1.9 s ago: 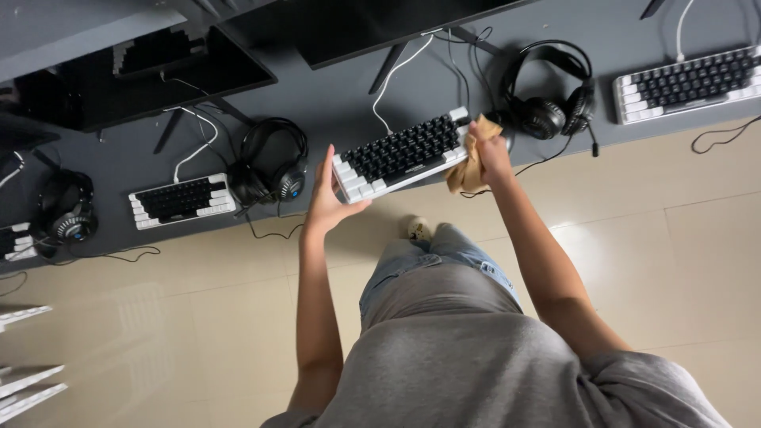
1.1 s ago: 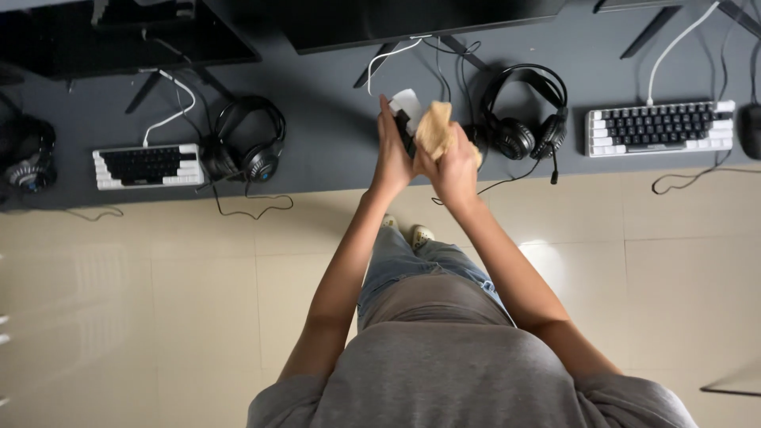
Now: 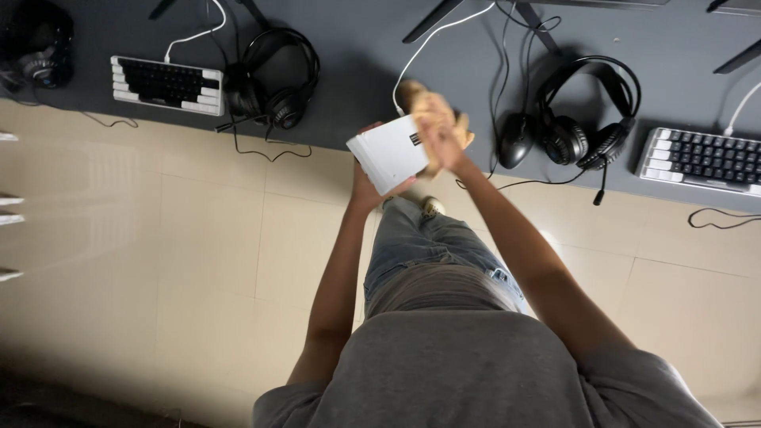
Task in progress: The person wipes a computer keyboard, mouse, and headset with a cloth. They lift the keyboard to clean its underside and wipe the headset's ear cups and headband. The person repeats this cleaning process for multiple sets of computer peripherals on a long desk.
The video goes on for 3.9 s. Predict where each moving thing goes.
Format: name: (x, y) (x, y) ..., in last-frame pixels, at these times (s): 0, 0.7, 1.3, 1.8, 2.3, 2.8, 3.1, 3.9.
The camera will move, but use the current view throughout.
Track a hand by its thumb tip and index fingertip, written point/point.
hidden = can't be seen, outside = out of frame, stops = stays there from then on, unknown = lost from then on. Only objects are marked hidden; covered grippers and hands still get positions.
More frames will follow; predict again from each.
black and white keyboard: (390, 152) (379, 128) (467, 152) (513, 157) (513, 156) (467, 122) stops
tan cleaning cloth: (438, 125) (450, 131) (522, 180) (626, 219) (642, 243) (633, 193) (549, 124) (507, 63)
left hand: (415, 180)/(382, 129) (397, 153)/(384, 131) (475, 182)/(501, 103) (524, 185)/(573, 128) (569, 161)/(581, 116) (584, 104)/(577, 95) (528, 112)/(528, 102) (484, 142)/(485, 136)
right hand: (434, 115)/(421, 112) (454, 122)/(443, 139) (566, 178)/(542, 152) (602, 237)/(625, 214) (664, 247)/(659, 222) (650, 185)/(634, 165) (560, 108)/(545, 103) (523, 35)/(517, 30)

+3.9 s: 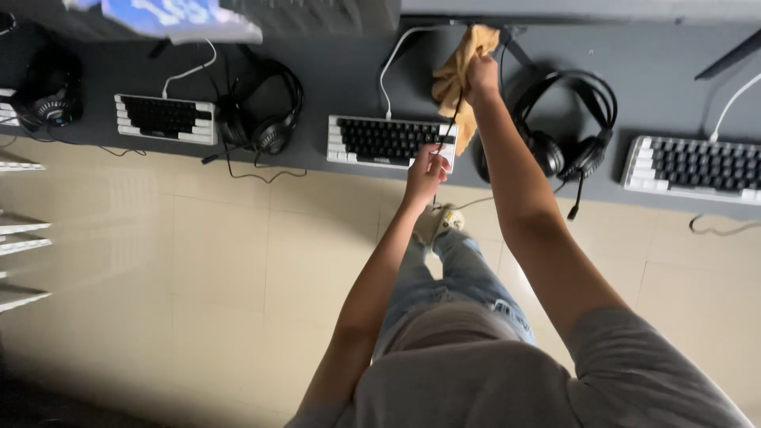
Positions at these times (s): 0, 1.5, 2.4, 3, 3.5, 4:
tan cleaning cloth: (459, 81) (542, 259) (525, 254) (533, 238) (517, 244) (525, 229)
left hand: (440, 157)/(441, 151) (502, 244)/(505, 238) (514, 244)/(511, 237) (503, 246)/(501, 243) (486, 228)/(473, 204) (503, 263)/(505, 245)
right hand: (470, 54)/(464, 50) (551, 263)/(553, 251) (527, 251)/(526, 235) (545, 233)/(542, 220) (543, 228)/(529, 220) (531, 223)/(519, 216)

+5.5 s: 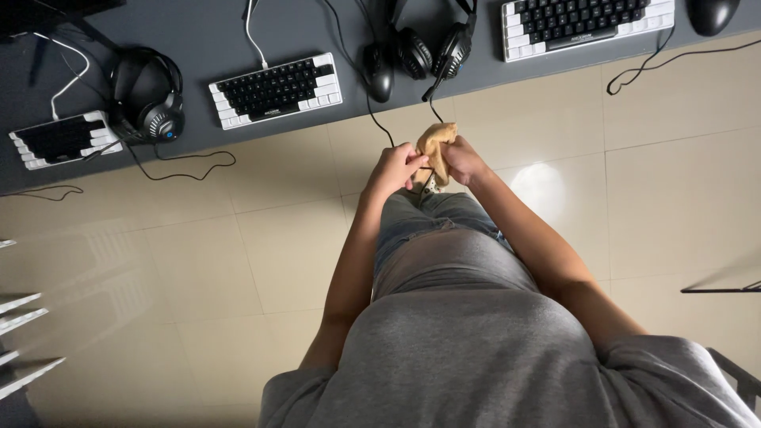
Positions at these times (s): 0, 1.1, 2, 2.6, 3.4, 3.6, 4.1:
tan cleaning cloth: (435, 151) (467, 97) (422, 98) (398, 80) (436, 124) (426, 108) (372, 82)
black wired mouse: (378, 73) (389, 45) (405, 66) (376, 127) (340, 132) (329, 130) (310, 116)
left hand: (427, 158)/(417, 162) (405, 82)/(388, 67) (426, 122)/(396, 87) (373, 92)/(383, 77) (367, 106)/(391, 95) (368, 112)/(389, 97) (369, 100)/(369, 102)
right hand: (433, 139)/(425, 137) (478, 76)/(459, 86) (412, 103)/(406, 94) (390, 85)/(389, 76) (478, 106)/(430, 96) (447, 95)/(412, 88) (376, 69)/(369, 67)

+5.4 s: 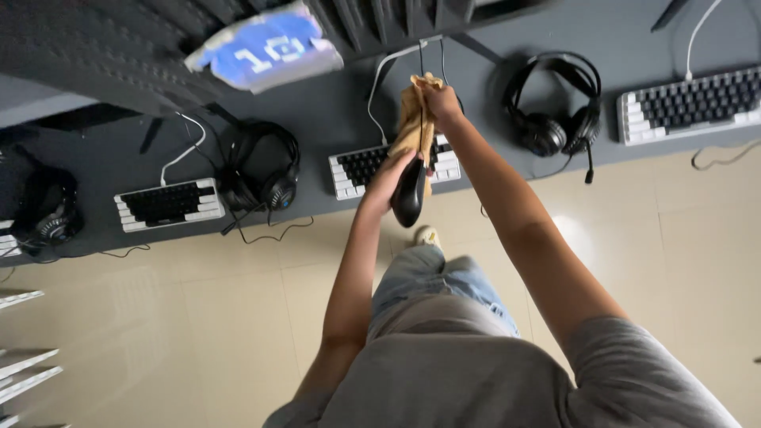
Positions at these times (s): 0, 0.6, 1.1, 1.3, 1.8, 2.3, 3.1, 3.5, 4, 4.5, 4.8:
tan cleaning cloth: (414, 119) (414, 98) (455, 136) (469, 168) (511, 230) (603, 266) (509, 205) (510, 210) (505, 248) (546, 186) (495, 215)
black wired mouse: (409, 193) (406, 157) (416, 192) (424, 194) (428, 188) (421, 215) stops
black headset with microphone: (554, 107) (554, 107) (554, 107) (554, 107) (554, 107) (554, 107) (512, 135) (476, 142) (478, 126) (489, 137) (481, 143)
left hand: (412, 150)/(422, 157) (394, 149)/(409, 150) (407, 159)/(417, 161) (422, 155)/(430, 155) (432, 159)/(412, 144) (482, 137)/(476, 126) (502, 155)/(503, 129) (486, 134)/(485, 120) (458, 112)/(474, 104) (479, 144)/(492, 130) (470, 155)/(508, 152)
right hand: (421, 80)/(417, 82) (427, 61)/(422, 67) (455, 147)/(456, 134) (465, 181)/(464, 166) (526, 253)/(524, 229) (571, 298)/(571, 264) (518, 195)/(502, 186) (512, 186)/(501, 187) (517, 229)/(508, 229) (501, 250)/(532, 186) (509, 251)/(505, 225)

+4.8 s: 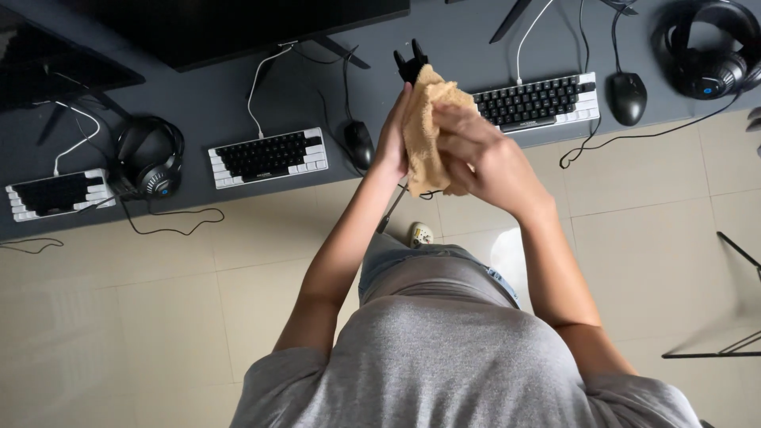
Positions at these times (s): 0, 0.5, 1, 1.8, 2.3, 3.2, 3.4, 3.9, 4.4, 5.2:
tan cleaning cloth: (428, 131) (447, 122) (433, 163) (491, 151) (500, 151) (458, 158) (466, 158) (454, 167) (497, 166) (448, 163)
black headset with microphone: (414, 74) (425, 81) (434, 88) (446, 136) (429, 119) (441, 116) (469, 120) (495, 152) (512, 114) (475, 124)
left hand: (405, 87)/(441, 87) (411, 95)/(433, 93) (414, 122)/(438, 122) (409, 153)/(413, 156) (389, 134)/(394, 121) (395, 142)/(391, 124) (414, 143)/(410, 119) (472, 162)/(454, 132) (452, 114)/(458, 113) (434, 133)/(460, 138)
right hand: (445, 167)/(438, 138) (430, 181)/(418, 145) (427, 140)/(419, 107) (486, 126)/(431, 131) (444, 139)/(459, 136) (405, 173)/(413, 141) (428, 161)/(433, 127) (457, 134)/(441, 121) (444, 173)/(469, 144) (539, 136)/(518, 129)

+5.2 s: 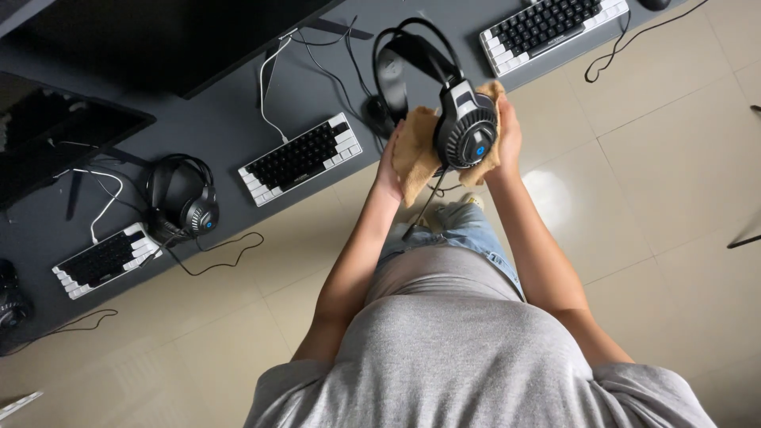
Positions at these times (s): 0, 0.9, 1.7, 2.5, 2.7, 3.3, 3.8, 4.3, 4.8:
tan cleaning cloth: (422, 149) (465, 119) (428, 136) (510, 100) (483, 105) (455, 96) (463, 103) (442, 124) (440, 136)
black headset with microphone: (434, 105) (403, 84) (462, 103) (432, 99) (445, 118) (443, 127) (441, 135) (438, 150) (424, 156)
left hand: (401, 123)/(429, 120) (371, 105)/(367, 95) (401, 108)/(399, 98) (416, 108)/(407, 104) (430, 128)/(415, 116) (432, 143)/(416, 121) (443, 154)/(427, 139) (444, 168)/(431, 143) (437, 165)/(420, 149)
right hand: (505, 96)/(482, 95) (484, 143)/(454, 154) (403, 147)/(407, 109) (548, 102)/(517, 74) (467, 140)/(458, 123) (453, 123)/(448, 100) (464, 137)/(458, 115) (445, 154)/(442, 137) (451, 144)/(441, 150)

